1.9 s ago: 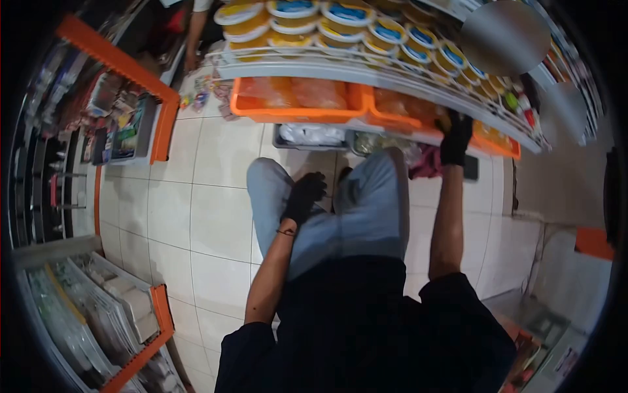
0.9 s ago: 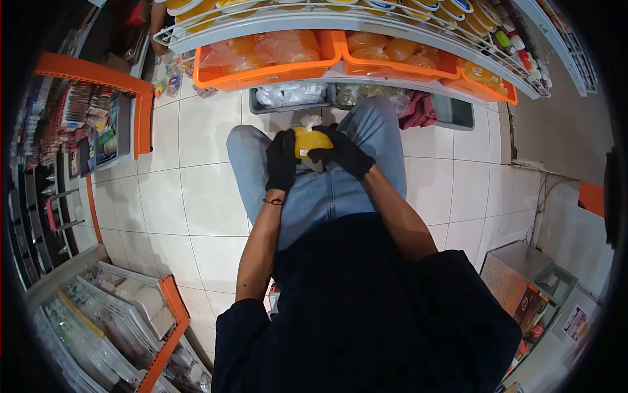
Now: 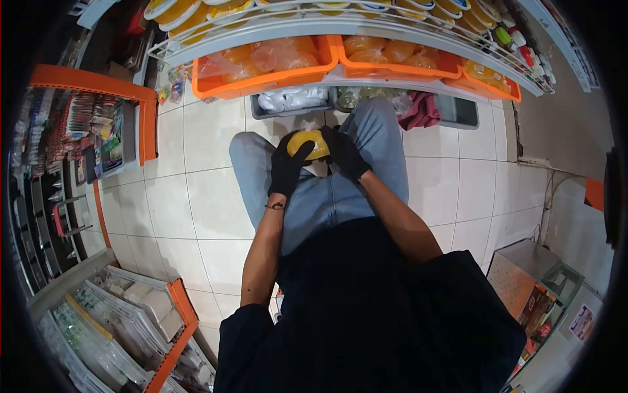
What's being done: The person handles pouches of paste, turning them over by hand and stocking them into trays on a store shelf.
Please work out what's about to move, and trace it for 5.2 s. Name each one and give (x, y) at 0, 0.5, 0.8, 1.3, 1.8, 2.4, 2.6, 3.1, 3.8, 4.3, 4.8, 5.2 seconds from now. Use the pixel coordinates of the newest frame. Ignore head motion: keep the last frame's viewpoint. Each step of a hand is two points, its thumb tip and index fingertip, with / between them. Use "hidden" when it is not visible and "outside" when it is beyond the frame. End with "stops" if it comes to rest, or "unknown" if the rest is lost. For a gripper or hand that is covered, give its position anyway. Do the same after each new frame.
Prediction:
left hand: (310, 144)/(304, 133) (306, 143)/(303, 135) (301, 143)/(301, 138) (306, 143)/(301, 136) (299, 141)/(302, 140) (305, 143)/(302, 138) (314, 146)/(301, 132) (315, 149)/(304, 132) (293, 140)/(294, 140) (311, 151)/(311, 141) (291, 137)/(303, 146) (303, 141)/(305, 144)
right hand: (319, 140)/(316, 139) (325, 137)/(320, 134) (314, 142)/(314, 135) (318, 138)/(315, 136) (317, 137)/(316, 134) (319, 134)/(317, 135) (324, 133)/(323, 129) (316, 137)/(320, 132) (319, 139)/(318, 133) (314, 145)/(315, 134) (324, 133)/(319, 137) (316, 137)/(312, 140)

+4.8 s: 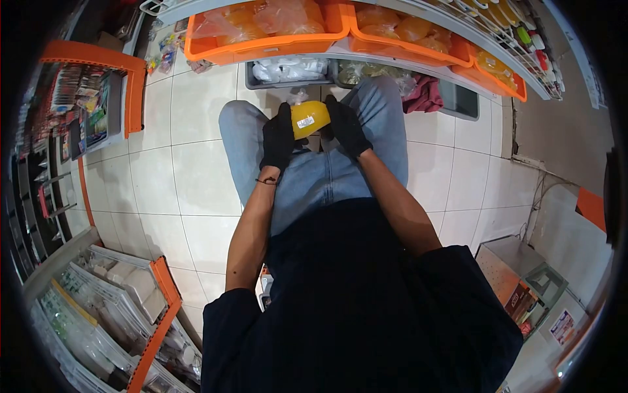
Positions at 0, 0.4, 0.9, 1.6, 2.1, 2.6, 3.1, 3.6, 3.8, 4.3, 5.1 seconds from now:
small yellow paste pouch: (309, 118) (308, 120) (318, 124) (431, 33) hidden hidden hidden hidden hidden hidden hidden
small yellow paste pouch: hidden hidden hidden hidden hidden hidden hidden (379, 26) (381, 25) (390, 24) (298, 112)
left hand: (289, 106)/(300, 118) (303, 112)/(304, 116) (298, 112)/(298, 120) (296, 109)/(303, 127) (300, 111)/(307, 122) (297, 117)/(304, 120) (300, 118)/(307, 120) (299, 118)/(306, 121) (297, 118)/(305, 120) (300, 117)/(306, 119) (287, 106)/(296, 104)
right hand: (326, 105)/(319, 110) (317, 108)/(311, 111) (323, 120)/(318, 113) (416, 29)/(426, 17) (400, 21)/(406, 10) (389, 27)/(390, 18) (384, 32)/(393, 31) (389, 31)/(393, 26) (392, 29)/(396, 23) (412, 33)/(413, 21) (300, 125)/(312, 93)

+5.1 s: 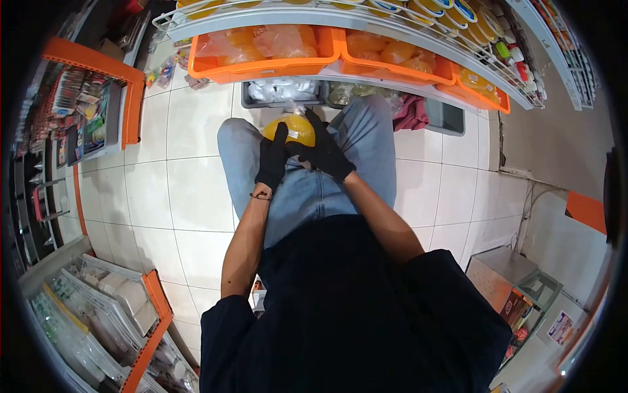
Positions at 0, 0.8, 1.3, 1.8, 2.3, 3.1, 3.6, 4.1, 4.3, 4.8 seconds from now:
small yellow paste pouch: (291, 131) (300, 134) (303, 146) (304, 137) (301, 137) (305, 130) (303, 131) (302, 132) (299, 136) (298, 136)
left hand: (282, 125)/(290, 124) (299, 135)/(295, 128) (295, 144)/(295, 133) (292, 135)/(290, 125) (285, 128)/(290, 132) (301, 135)/(292, 120) (304, 138)/(299, 127) (283, 125)/(293, 128) (296, 130)/(295, 130) (281, 125)/(288, 129)
right hand: (293, 143)/(304, 113) (311, 129)/(309, 122) (309, 132)/(307, 127) (305, 135)/(303, 128) (306, 130)/(302, 127) (312, 126)/(310, 124) (310, 127)/(310, 124) (311, 126)/(308, 118) (314, 126)/(309, 119) (309, 127)/(306, 120)

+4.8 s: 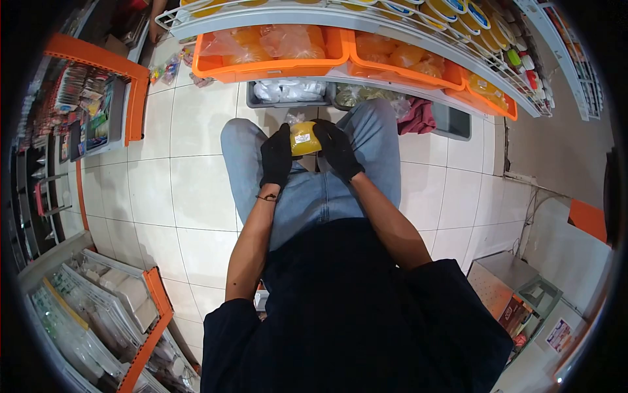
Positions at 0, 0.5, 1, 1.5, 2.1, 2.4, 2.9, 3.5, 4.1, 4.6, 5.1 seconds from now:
small yellow paste pouch: (304, 139) (311, 139) (325, 151) (393, 60) (368, 49) hidden hidden hidden hidden hidden hidden
left hand: (287, 128)/(295, 131) (295, 132)/(296, 132) (305, 134)/(305, 142) (298, 127)/(300, 146) (297, 129)/(301, 145) (293, 129)/(298, 144) (289, 129)/(296, 143) (291, 128)/(299, 142) (287, 135)/(294, 134) (288, 139)/(290, 132) (289, 143)/(291, 136)
right hand: (316, 130)/(313, 123) (308, 138)/(311, 127) (322, 153)/(322, 145) (400, 73)/(401, 53) (374, 56)/(369, 54) (332, 41)/(341, 35) (296, 52)/(302, 38) (257, 51)/(254, 33) (242, 15)/(244, 11) (242, 23)/(245, 16) (251, 22)/(253, 12)

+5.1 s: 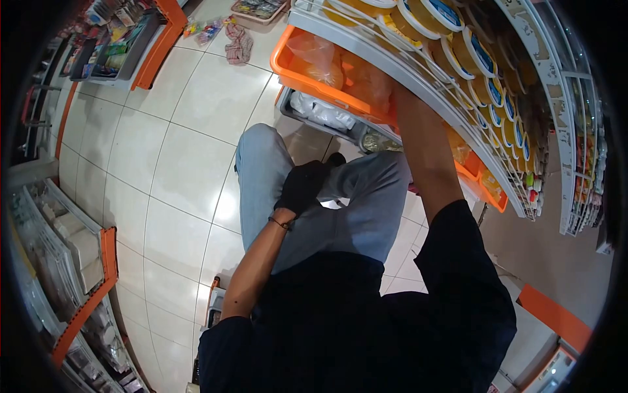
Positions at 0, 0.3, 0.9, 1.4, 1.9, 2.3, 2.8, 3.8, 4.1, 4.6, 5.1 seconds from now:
large yellow paste pouch: hidden hidden hidden (346, 64) (366, 92) (339, 178) (334, 191) (338, 182) stops
left hand: (323, 175)/(326, 169) (326, 172)/(325, 173) (326, 172)/(326, 172) (331, 174)/(328, 177) (324, 165)/(325, 164) (311, 160)/(330, 155) (321, 171)/(328, 161) (333, 170)/(327, 159) (342, 176)/(336, 161) (330, 169)/(329, 159) (334, 173)/(331, 160)
right hand: (348, 44)/(352, 35) (351, 47)/(356, 37) (355, 49)/(362, 37) (352, 72)/(355, 54) (373, 106)/(378, 84) (338, 200)/(364, 164) (349, 183)/(348, 172) (345, 184)/(348, 167) (352, 175)/(351, 163) (359, 171)/(348, 166) (365, 169)/(352, 164)

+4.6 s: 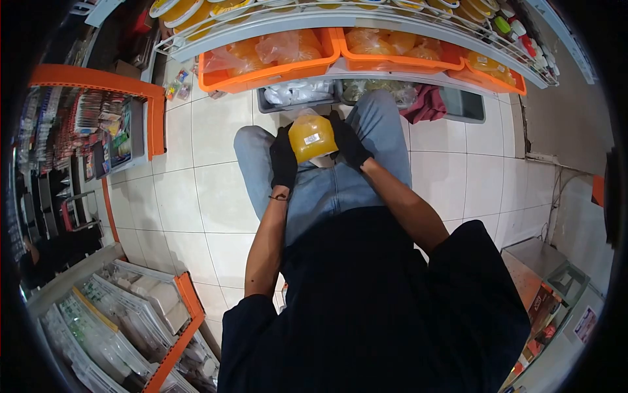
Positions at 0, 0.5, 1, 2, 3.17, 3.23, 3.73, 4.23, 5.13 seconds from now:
large yellow paste pouch: (312, 138) (315, 137) (280, 120) hidden hidden hidden hidden hidden hidden
left hand: (294, 133)/(293, 126) (299, 135)/(295, 126) (258, 119)/(266, 108) (230, 39)/(226, 30) unknown
right hand: (325, 121)/(319, 123) (330, 116)/(322, 120) (337, 109)/(316, 111) (323, 139)/(319, 138) (315, 147)/(316, 141) (315, 147)/(316, 141) (315, 151)/(316, 144) (342, 129)/(338, 120) (321, 139)/(317, 135)

